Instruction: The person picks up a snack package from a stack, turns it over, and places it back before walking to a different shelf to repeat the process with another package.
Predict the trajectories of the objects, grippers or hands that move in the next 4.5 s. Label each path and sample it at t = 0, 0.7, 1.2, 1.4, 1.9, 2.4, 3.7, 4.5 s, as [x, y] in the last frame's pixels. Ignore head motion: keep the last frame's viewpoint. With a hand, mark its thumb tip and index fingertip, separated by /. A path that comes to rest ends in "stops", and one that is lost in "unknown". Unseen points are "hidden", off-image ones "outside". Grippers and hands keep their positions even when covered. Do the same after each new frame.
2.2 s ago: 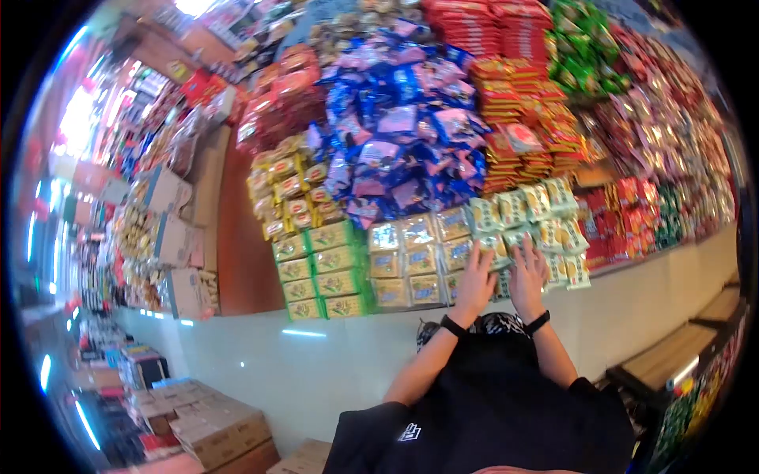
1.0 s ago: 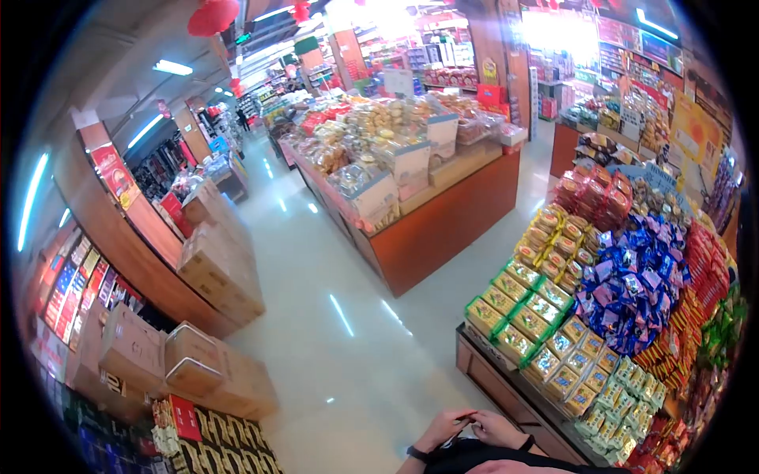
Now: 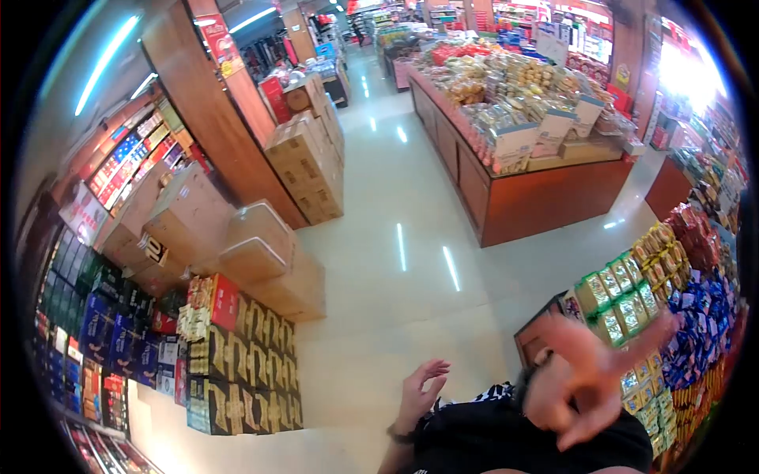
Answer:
left hand: [443, 372]/[440, 356] [400, 370]/[396, 360] [344, 345]/[339, 336] [323, 330]/[316, 320] [297, 325]/[295, 318] [254, 337]/[247, 332] [205, 337]/[210, 340] [219, 340]/[223, 339]
right hand: [541, 431]/[615, 270] [394, 387]/[391, 372] [344, 314]/[326, 284] [309, 296]/[290, 259] [295, 330]/[288, 323] [261, 341]/[257, 339] [197, 332]/[201, 321] [210, 327]/[213, 319]

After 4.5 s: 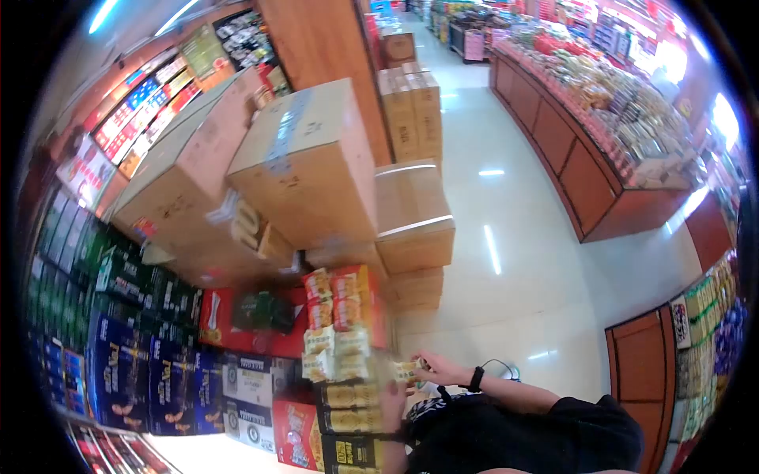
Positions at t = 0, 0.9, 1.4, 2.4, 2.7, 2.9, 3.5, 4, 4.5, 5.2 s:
pale green biscuit packet: [404, 371] [614, 329] [653, 349] [697, 358] [699, 355] [701, 359] [705, 391] hidden hidden hidden
left hand: [403, 378]/[403, 373] [596, 337]/[592, 329] [638, 353]/[638, 347] [687, 356]/[686, 354] [689, 353]/[689, 352] [692, 357]/[691, 356] [701, 387]/[700, 381] [697, 410]/[699, 400] unknown
right hand: [415, 369]/[412, 353] [602, 339]/[615, 311] [638, 359]/[653, 348] [690, 364]/[695, 367] [691, 363]/[699, 361] [696, 365]/[702, 362] [700, 397]/[700, 400] [697, 413]/[696, 417] unknown

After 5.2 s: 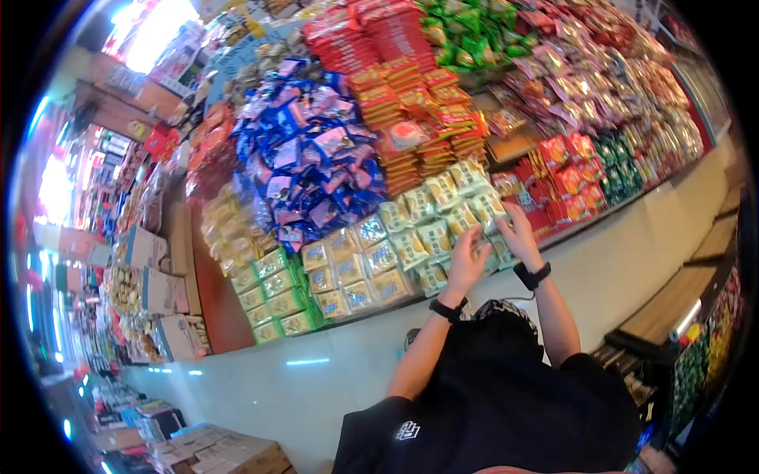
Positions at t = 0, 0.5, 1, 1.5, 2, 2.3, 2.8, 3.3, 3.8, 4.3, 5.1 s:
left hand: [488, 242]/[478, 222] [473, 270]/[466, 254] [438, 354]/[428, 340] [425, 434]/[416, 425] outside/[417, 470] outside outside outside outside outside outside
right hand: [497, 216]/[501, 200] [510, 226]/[516, 216] [432, 356]/[428, 355] [422, 441]/[416, 441] outside outside outside outside outside outside outside

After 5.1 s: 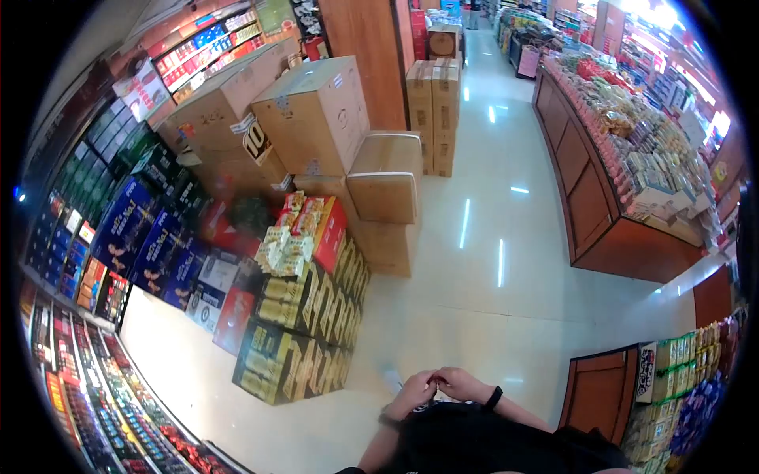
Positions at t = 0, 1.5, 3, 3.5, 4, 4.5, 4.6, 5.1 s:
pale green biscuit packet: [288, 263] [292, 234] [358, 299] [437, 361] [546, 434] [565, 469] [570, 472] outside
left hand: [437, 378]/[442, 369] [312, 256]/[302, 242] [357, 301]/[359, 297] [430, 357]/[437, 342] [542, 428]/[551, 410] [549, 471]/[572, 450] outside/[581, 458] [614, 472]/[620, 466]
right hand: [438, 379]/[432, 372] [311, 246]/[315, 230] [365, 307]/[382, 291] [448, 362]/[459, 350] [523, 448]/[567, 425] outside/[581, 470] outside outside

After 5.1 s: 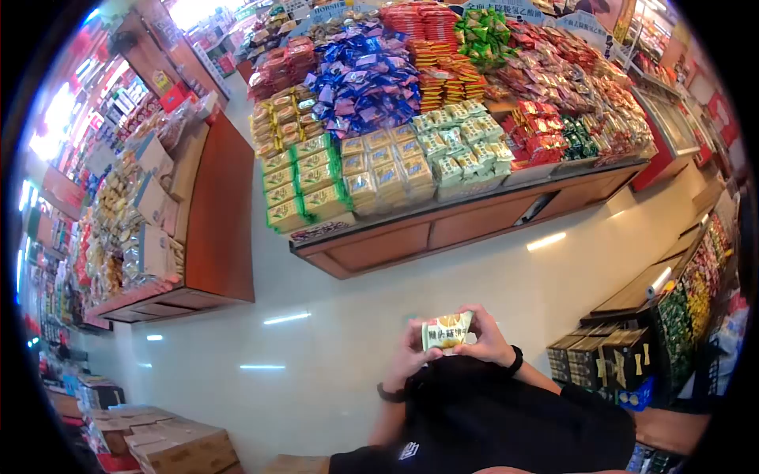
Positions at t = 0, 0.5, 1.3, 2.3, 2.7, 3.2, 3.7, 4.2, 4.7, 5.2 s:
pale green biscuit packet: [447, 331] [454, 258] [494, 165] [494, 160] [497, 159] [497, 159] [497, 159] hidden hidden hidden
left hand: [440, 348]/[433, 322] [442, 242]/[442, 232] [498, 163]/[487, 156] [500, 154]/[486, 138] [496, 153]/[488, 139] [475, 204]/[466, 196] [491, 292]/[480, 287] [508, 359]/[495, 356] [478, 444]/[470, 446] outside
right hand: [452, 352]/[458, 312] [463, 257]/[469, 239] [503, 156]/[508, 149] [503, 156]/[507, 147] [505, 139]/[504, 136] [483, 196]/[473, 195] [499, 285]/[491, 292] [515, 352]/[509, 361] [479, 443]/[477, 449] outside

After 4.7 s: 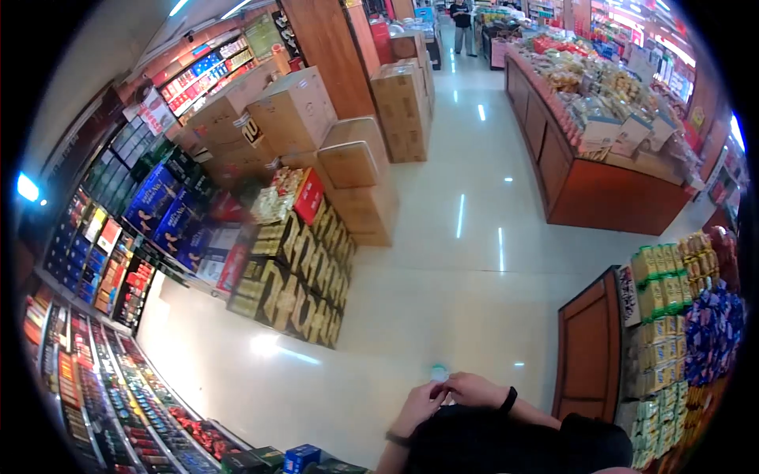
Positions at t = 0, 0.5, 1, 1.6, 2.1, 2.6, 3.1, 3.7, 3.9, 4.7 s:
pale green biscuit packet: hidden hidden [279, 213] [279, 213] [279, 213] [281, 212] [275, 210] [311, 227] [327, 221] [458, 305]
left hand: [447, 388]/[446, 380] [396, 357]/[394, 350] [332, 302]/[332, 299] [288, 256]/[287, 259] [283, 215]/[288, 218] [280, 219]/[288, 223] [281, 224]/[285, 228] [312, 229]/[316, 231] [327, 235]/[324, 231] [454, 307]/[468, 297]
right hand: [451, 389]/[442, 385] [400, 358]/[390, 355] [332, 300]/[321, 298] [298, 251]/[297, 245] [282, 209]/[282, 199] [287, 220]/[276, 212] [279, 215]/[277, 208] [309, 230]/[323, 226] [323, 228]/[336, 220] [448, 317]/[464, 317]

